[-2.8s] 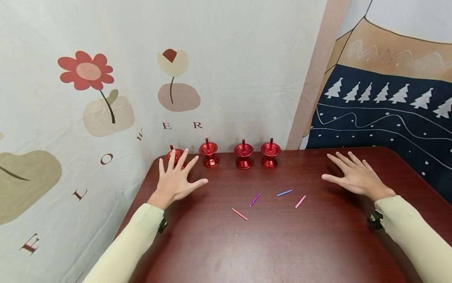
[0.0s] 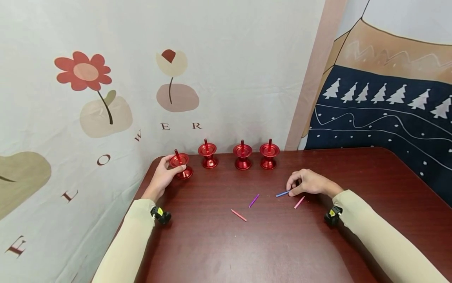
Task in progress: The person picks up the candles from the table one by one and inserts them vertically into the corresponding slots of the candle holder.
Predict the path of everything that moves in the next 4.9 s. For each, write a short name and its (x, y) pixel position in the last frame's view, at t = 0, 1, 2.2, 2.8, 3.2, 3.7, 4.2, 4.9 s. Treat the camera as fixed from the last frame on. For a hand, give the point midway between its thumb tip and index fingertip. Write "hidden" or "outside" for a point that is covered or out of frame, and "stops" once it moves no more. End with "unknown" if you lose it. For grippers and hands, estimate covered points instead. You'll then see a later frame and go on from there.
red metal candle holder: (182, 164) (188, 170) (191, 176) stops
blue candle: (282, 193) (286, 187) (280, 186) (251, 172) (236, 167) (226, 161) (210, 158) (192, 153)
left hand: (172, 160) (180, 166) (182, 172) stops
right hand: (283, 194) (286, 186) (272, 187) (244, 180) (227, 174) (215, 166) (201, 163) (182, 157)

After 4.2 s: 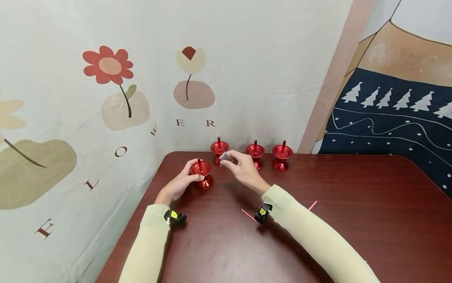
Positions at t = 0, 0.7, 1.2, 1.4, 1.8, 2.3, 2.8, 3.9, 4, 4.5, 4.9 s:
blue candle: (223, 156) (205, 151) (200, 150) (198, 150) (197, 151) (197, 151) stops
left hand: (194, 168) (194, 169) (194, 169) (194, 169) (194, 168) (195, 168) (195, 169) (192, 168) (192, 168) (185, 144) (216, 152)
right hand: (214, 161) (196, 153) (192, 152) (191, 154) (190, 156) (190, 156) (190, 157) (257, 178) (261, 178) (278, 173) (276, 177)

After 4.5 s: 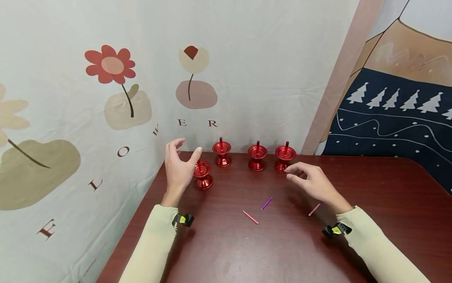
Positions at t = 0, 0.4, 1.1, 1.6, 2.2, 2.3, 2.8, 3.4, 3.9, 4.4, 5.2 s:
red metal candle holder: (222, 153) (222, 153) (225, 150) (223, 150) (226, 152) (227, 153) (229, 155) (231, 161) (233, 166) (233, 171) (231, 175)
purple candle: (267, 204) (267, 204) (267, 204) (266, 204) (267, 205) (267, 205) (267, 205) (268, 197) (277, 190) (279, 192) (270, 184)
left hand: (187, 144) (218, 152) (217, 145) (217, 145) (219, 148) (220, 149) (223, 152) (225, 158) (226, 163) (227, 167) (225, 171)
right hand: (281, 174) (278, 179) (267, 195) (263, 201) (264, 203) (264, 203) (265, 202) (269, 197) (275, 187) (276, 190) (262, 189)

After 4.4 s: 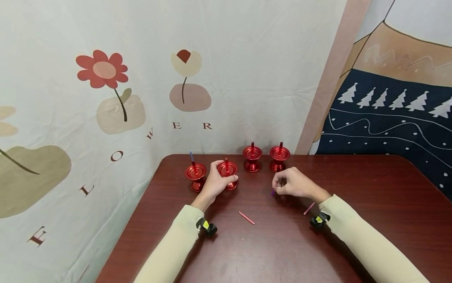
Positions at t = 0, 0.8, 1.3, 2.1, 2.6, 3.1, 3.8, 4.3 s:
purple candle: (274, 192) (265, 185) (248, 171) (239, 157) (229, 153) (226, 154) stops
right hand: (271, 190) (257, 189) (242, 176) (228, 162) (220, 158) (218, 159) stops

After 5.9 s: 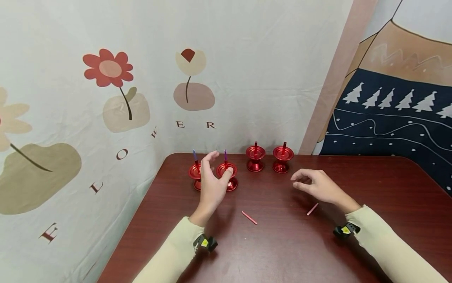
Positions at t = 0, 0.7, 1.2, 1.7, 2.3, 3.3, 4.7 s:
red metal candle holder: (256, 157) (256, 157) (256, 157) (256, 155) (256, 155) (256, 159) (261, 173)
pink candle: (312, 209) (312, 209) (312, 209) (312, 209) (313, 209) (313, 209) (305, 200)
left hand: (219, 160) (245, 158) (249, 155) (247, 151) (248, 152) (251, 156) (255, 171)
right hand: (288, 183) (305, 195) (307, 200) (308, 204) (308, 205) (309, 209) (304, 199)

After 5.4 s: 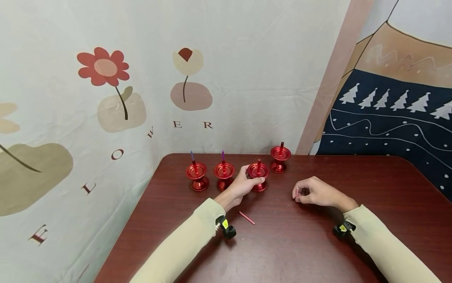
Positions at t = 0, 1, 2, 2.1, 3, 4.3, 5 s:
pink candle: (295, 197) (272, 160) (261, 153) stops
right hand: (291, 200) (264, 164) (254, 158) (253, 158) (252, 161) (277, 150) (273, 153)

